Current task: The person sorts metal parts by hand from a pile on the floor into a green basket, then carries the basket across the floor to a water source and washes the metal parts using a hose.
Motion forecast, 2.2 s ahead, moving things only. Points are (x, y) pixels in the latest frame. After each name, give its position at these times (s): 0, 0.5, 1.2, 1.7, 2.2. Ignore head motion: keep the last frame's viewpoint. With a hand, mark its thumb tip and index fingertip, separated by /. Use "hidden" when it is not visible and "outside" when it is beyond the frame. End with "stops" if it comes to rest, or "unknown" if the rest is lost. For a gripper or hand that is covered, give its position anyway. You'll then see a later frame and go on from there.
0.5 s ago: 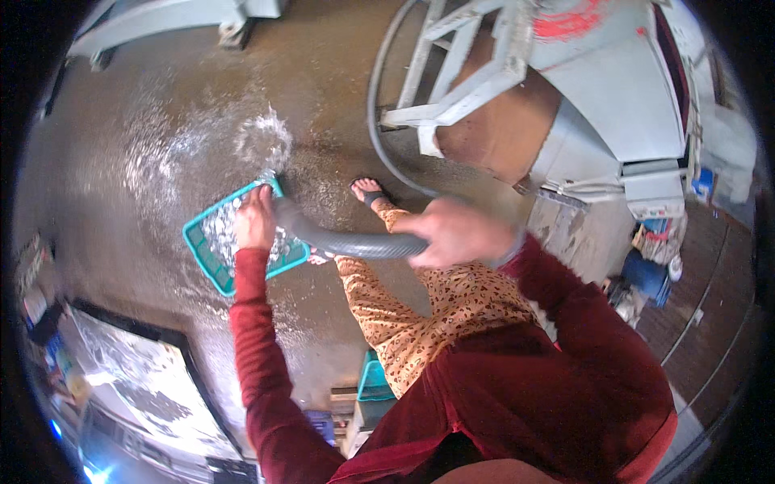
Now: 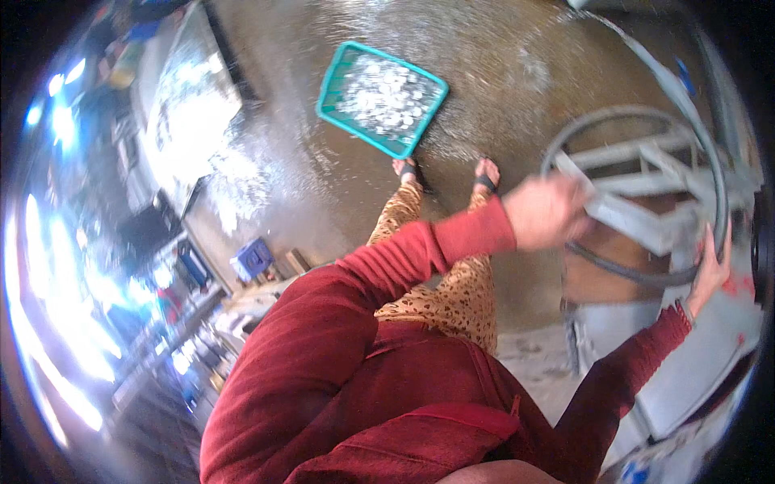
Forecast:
green plastic basket of metal parts: (381, 99) (381, 99) (375, 98) (303, 132) (150, 176)
gray water hose: (642, 277) (582, 231) (582, 231) (582, 231) hidden
left hand: (571, 217)/(581, 203) (390, 200)/(382, 179) (335, 88)/(328, 80) (278, 156)/(281, 150) (168, 229)/(171, 224)
right hand: (709, 228)/(721, 216) (648, 175)/(667, 162) (431, 139)/(441, 136) (361, 117)/(370, 113) (152, 99)/(158, 86)

